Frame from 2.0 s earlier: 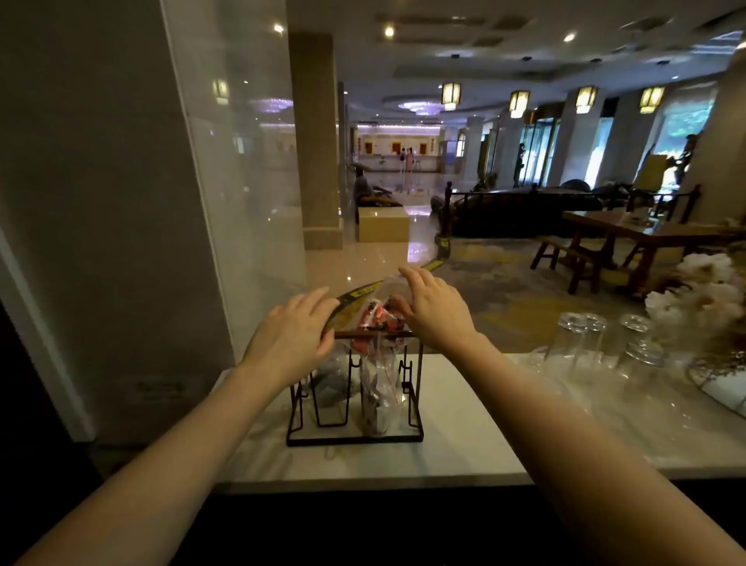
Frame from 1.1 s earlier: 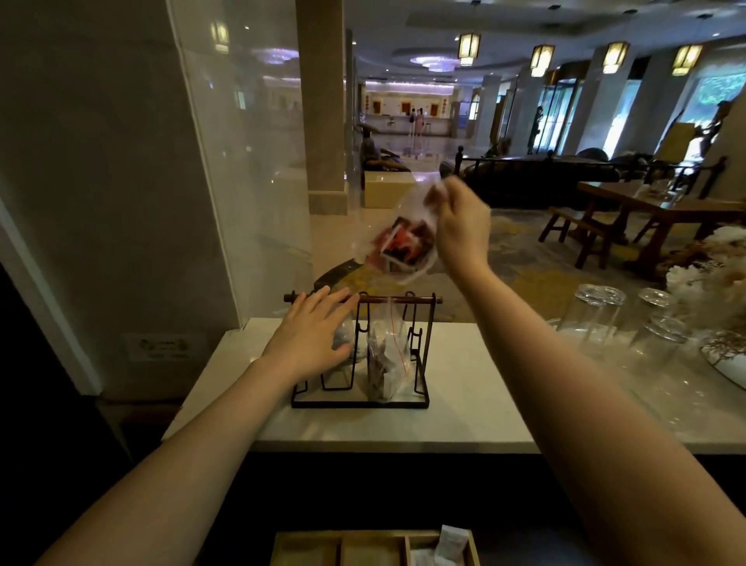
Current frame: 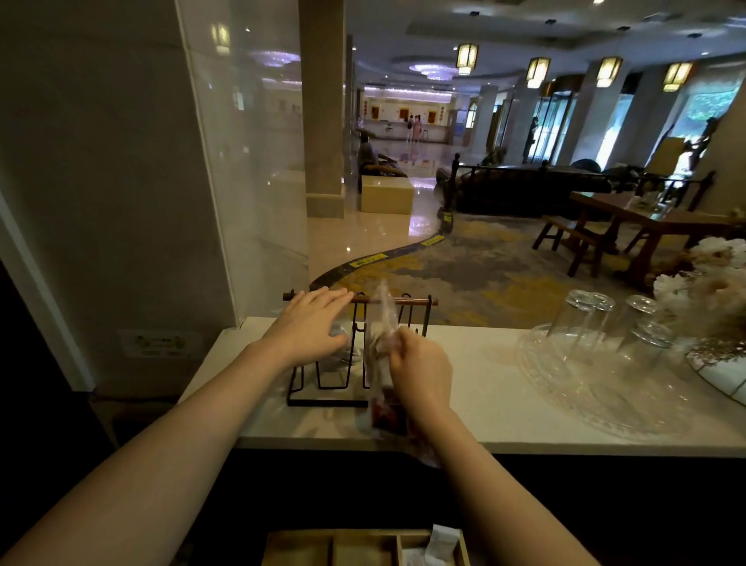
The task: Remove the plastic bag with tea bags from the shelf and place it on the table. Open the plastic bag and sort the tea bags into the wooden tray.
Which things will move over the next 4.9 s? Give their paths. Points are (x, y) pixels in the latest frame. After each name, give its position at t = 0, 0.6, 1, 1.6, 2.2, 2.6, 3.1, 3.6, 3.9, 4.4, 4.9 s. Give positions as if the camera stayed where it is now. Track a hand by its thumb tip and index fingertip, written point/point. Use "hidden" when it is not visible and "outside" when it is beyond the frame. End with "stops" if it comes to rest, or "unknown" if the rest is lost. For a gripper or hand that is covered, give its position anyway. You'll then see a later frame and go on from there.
clear zip bag of red tea bags: (396, 418) (430, 344) (417, 349) (379, 355) (374, 367) (353, 495) outside outside outside outside outside
clear zip bag for white-and-orange tea bags: (381, 341) (437, 281) (397, 291) (377, 295) (366, 307) (374, 394) outside outside outside outside outside
clear zip bag for grey-green tea bags: (338, 345) (338, 345) (339, 354) (323, 264) (248, 524) outside outside outside outside outside outside
left hand: (350, 332)/(353, 289) (345, 330)/(348, 320) (330, 346)/(345, 348) (312, 201)/(320, 224) (292, 412)/(295, 449) (278, 546)/outside outside outside outside outside outside
right hand: (394, 339)/(392, 350) (449, 253)/(445, 245) (393, 266)/(393, 260) (377, 280)/(378, 284) (372, 288)/(373, 283) (383, 372)/(376, 359) outside/(347, 553) outside outside outside outside

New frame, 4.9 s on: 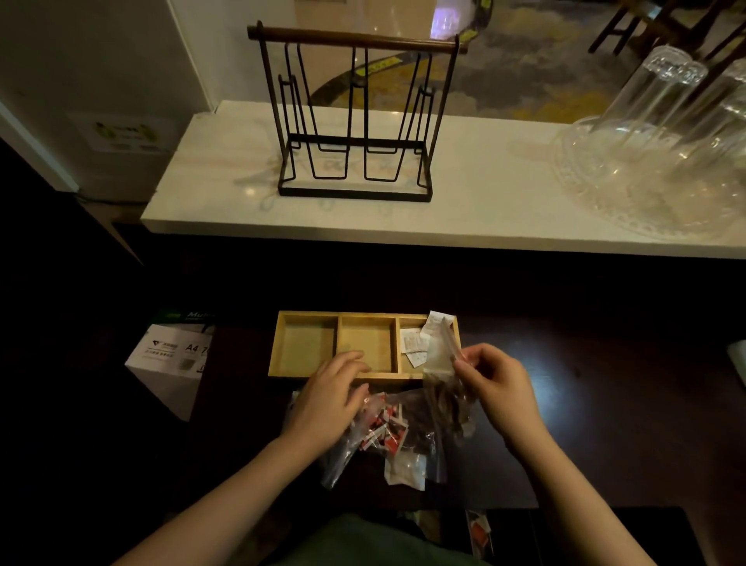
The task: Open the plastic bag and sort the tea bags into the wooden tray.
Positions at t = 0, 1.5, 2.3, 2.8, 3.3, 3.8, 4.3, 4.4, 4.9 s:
clear zip bag for white-and-orange tea bags: (449, 391) (382, 405) (397, 411) (399, 409) (382, 406) (422, 401) (403, 402) (399, 375) (377, 324)
white-and-orange tea bag: (438, 323) (438, 323) (437, 334) (437, 350) stops
left hand: (369, 380)/(373, 361) (367, 390)/(370, 405) (349, 391)/(350, 408) (351, 392)/(353, 408) (358, 387)/(359, 404) (378, 379)/(377, 396) (377, 348)/(384, 361) (359, 351)/(363, 354) (311, 328)/(330, 338)
right hand: (455, 363)/(454, 366) (380, 392)/(383, 398) (444, 342)/(435, 313) (447, 370)/(444, 351) (374, 368)/(379, 351) (442, 353)/(440, 337) (400, 354)/(405, 353) (398, 334)/(409, 330) (432, 277)/(424, 275)

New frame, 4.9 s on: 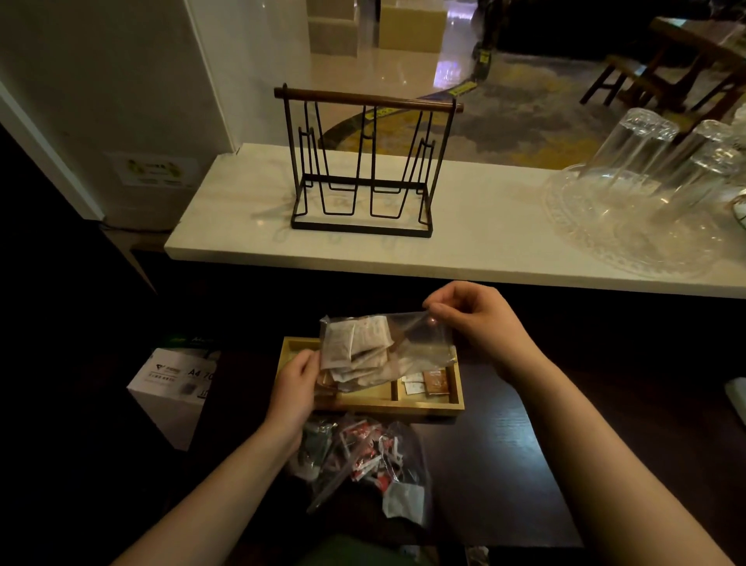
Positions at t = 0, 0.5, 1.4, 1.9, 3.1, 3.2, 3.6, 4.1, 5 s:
clear zip bag for white-and-orange tea bags: (379, 350) (386, 346) (409, 345) (422, 343) (429, 323) (424, 323) (430, 324) (500, 341) (483, 369)
bunch of white-and-orange tea bags: (356, 350) (391, 347) (416, 361) (432, 361) (376, 374) stops
left hand: (316, 353)/(334, 362) (334, 330)/(334, 350) (374, 319)/(376, 331) (393, 317)/(380, 334) (398, 309)/(387, 321) (391, 308)/(382, 320) (376, 316)/(378, 323) (384, 415)/(371, 414) (340, 431)/(335, 437)
right hand: (431, 306)/(424, 304) (449, 343)/(443, 344) (455, 352)/(448, 351) (468, 355)/(460, 353) (474, 348)/(463, 339) (472, 346)/(461, 339) (491, 342)/(480, 336) (544, 379)/(542, 377) (510, 386)/(521, 383)

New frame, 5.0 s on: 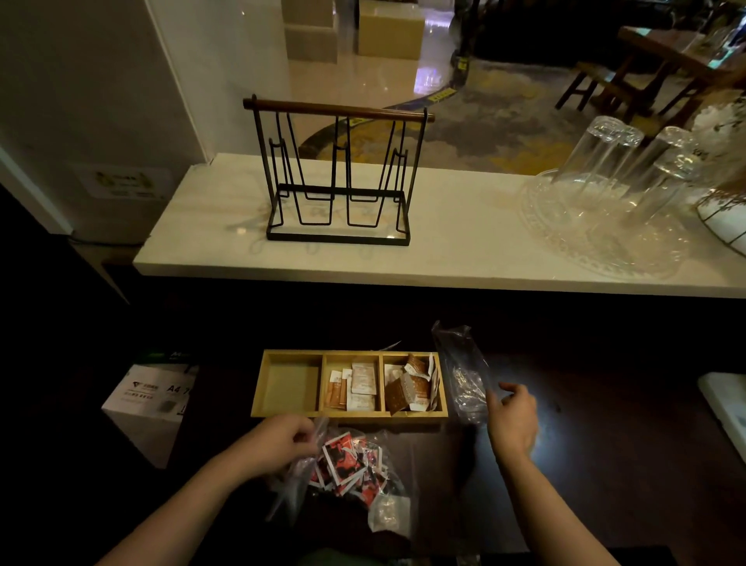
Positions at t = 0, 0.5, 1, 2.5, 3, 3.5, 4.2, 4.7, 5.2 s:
clear zip bag for grey-green tea bags: (294, 476) (284, 470) (291, 468) (300, 473) (305, 472) (307, 467) (320, 459) (319, 459) (310, 459)
bunch of white-and-orange tea bags: (352, 387) (350, 390) (351, 394) (397, 388) (403, 401) (405, 390) (403, 390) (411, 388) (411, 388)
white tea bag: hidden hidden hidden hidden hidden (383, 409) (377, 408) (389, 400) (400, 393)
left hand: (321, 447)/(316, 453) (309, 435)/(297, 444) (323, 439)/(312, 448) (324, 438)/(314, 448) (327, 437)/(318, 447) (326, 436)/(320, 444) (337, 433)/(326, 441) (338, 434)/(327, 441) (330, 427)/(317, 438)
right hand: (492, 391)/(503, 387) (379, 385)/(356, 361) (370, 394)/(326, 374) (408, 395)/(385, 394) (409, 372)/(388, 381) (396, 389)/(386, 385) (397, 368)/(402, 365) (377, 427)/(352, 406) (411, 386)/(394, 379)

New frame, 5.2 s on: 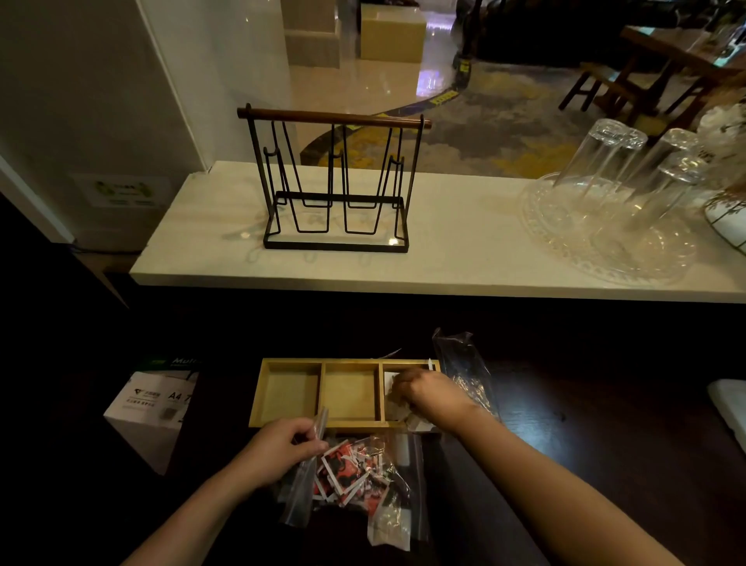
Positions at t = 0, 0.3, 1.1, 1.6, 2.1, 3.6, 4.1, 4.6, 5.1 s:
clear zip bag for grey-green tea bags: (301, 480) (296, 482) (297, 472) (303, 472) (307, 472) (251, 414) (271, 396) (305, 382) (319, 370)
left hand: (327, 438)/(313, 451) (323, 437)/(312, 452) (323, 421)/(303, 441) (320, 419)/(316, 438) (317, 422)/(305, 442) (233, 400)/(254, 398) (229, 361)/(230, 389) (270, 336)/(263, 360) (292, 324)/(283, 346)
right hand: (411, 395)/(394, 388) (393, 400)/(383, 379) (315, 438)/(311, 422) (310, 438)/(310, 421) (314, 427)/(314, 437) (306, 350)/(296, 328) (347, 362)/(347, 359) (362, 373)/(362, 371) (378, 368)/(376, 368)

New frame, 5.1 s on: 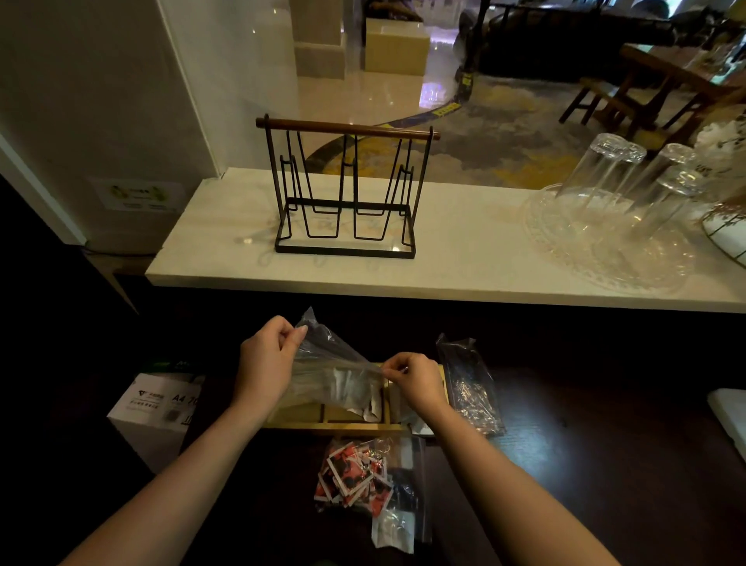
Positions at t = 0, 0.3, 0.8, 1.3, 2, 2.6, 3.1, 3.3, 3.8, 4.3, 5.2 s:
clear zip bag of red tea bags: (366, 478) (366, 478) (366, 478) (366, 478) (386, 483) (377, 480) (352, 478) (353, 480) (350, 481) (358, 480) (365, 479)
clear zip bag for grey-green tea bags: (333, 368) (340, 364) (338, 356) (412, 348) (504, 387) (519, 409) stops
left hand: (303, 325)/(295, 346) (321, 324)/(311, 342) (313, 317)/(302, 338) (315, 355)/(318, 360) (378, 472)/(386, 460) (368, 469)/(376, 465) (357, 436)/(361, 455) (347, 432)/(358, 444) (348, 434)/(351, 441) (353, 426)/(353, 437) (342, 429)/(350, 443)
right hand: (384, 371)/(383, 371) (388, 369)/(388, 370) (385, 365)/(383, 365) (466, 358)/(467, 363) (482, 401)/(482, 400) (398, 478)/(397, 478) (348, 449)/(350, 456) (340, 452)/(346, 453) (343, 440)/(343, 446) (350, 444)/(348, 438) (353, 436)/(347, 431)

